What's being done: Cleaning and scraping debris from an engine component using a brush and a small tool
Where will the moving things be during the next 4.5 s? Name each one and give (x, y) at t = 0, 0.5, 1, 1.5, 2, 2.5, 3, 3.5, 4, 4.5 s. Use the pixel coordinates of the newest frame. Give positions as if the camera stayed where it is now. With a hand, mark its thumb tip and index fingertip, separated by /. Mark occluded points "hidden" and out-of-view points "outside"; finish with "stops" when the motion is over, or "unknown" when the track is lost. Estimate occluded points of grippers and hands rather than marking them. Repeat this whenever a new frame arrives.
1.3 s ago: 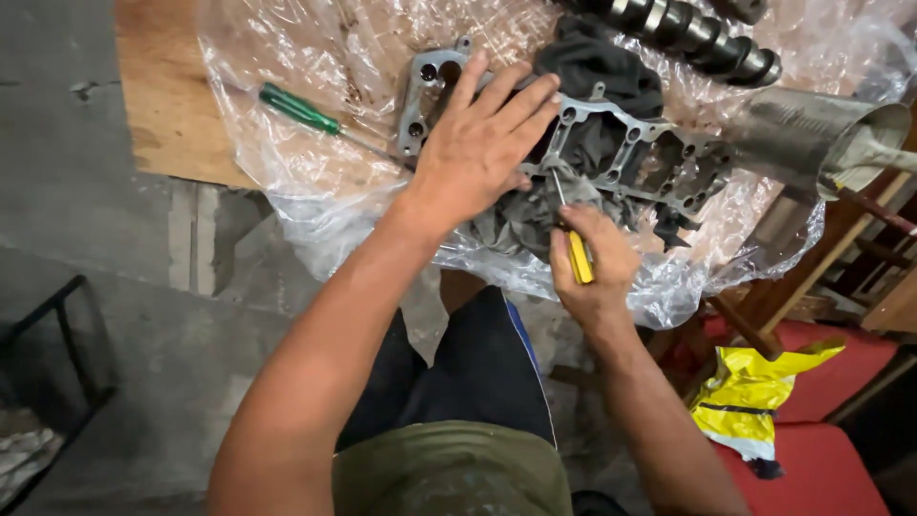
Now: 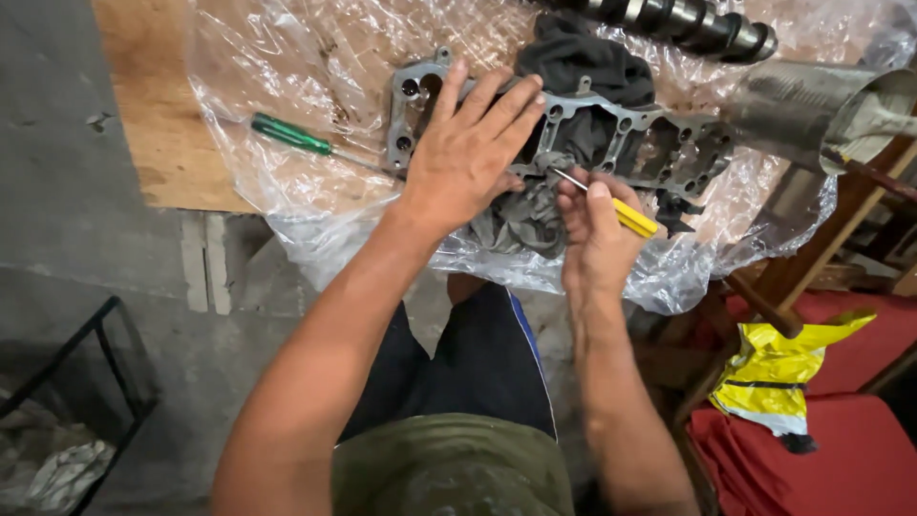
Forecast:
yellow-handled screwdriver: (612, 206) (602, 144) (699, 258) (659, 266) (654, 280) (608, 212) (593, 217) (573, 154) (614, 196) (617, 145)
crumpled grey rag: (527, 212) (546, 212) (556, 213) (580, 208) (576, 202) (559, 205) (551, 214) (529, 221) (524, 218) (548, 219)
left hand: (518, 183)/(543, 98) (516, 178)/(544, 99) (520, 185)/(541, 101) (561, 237)/(583, 208) (531, 208)/(536, 183) (547, 203)/(540, 174) (534, 214)/(540, 177) (513, 188)/(523, 87) (518, 191)/(523, 93) (519, 190)/(519, 97)
right hand: (593, 182)/(595, 179) (567, 171)/(557, 153) (679, 242)/(666, 246) (653, 251)/(632, 252) (633, 268)/(627, 263) (578, 194)/(580, 188) (561, 201)/(562, 197) (539, 155)/(560, 160) (610, 170)/(593, 178) (577, 146)/(581, 143)

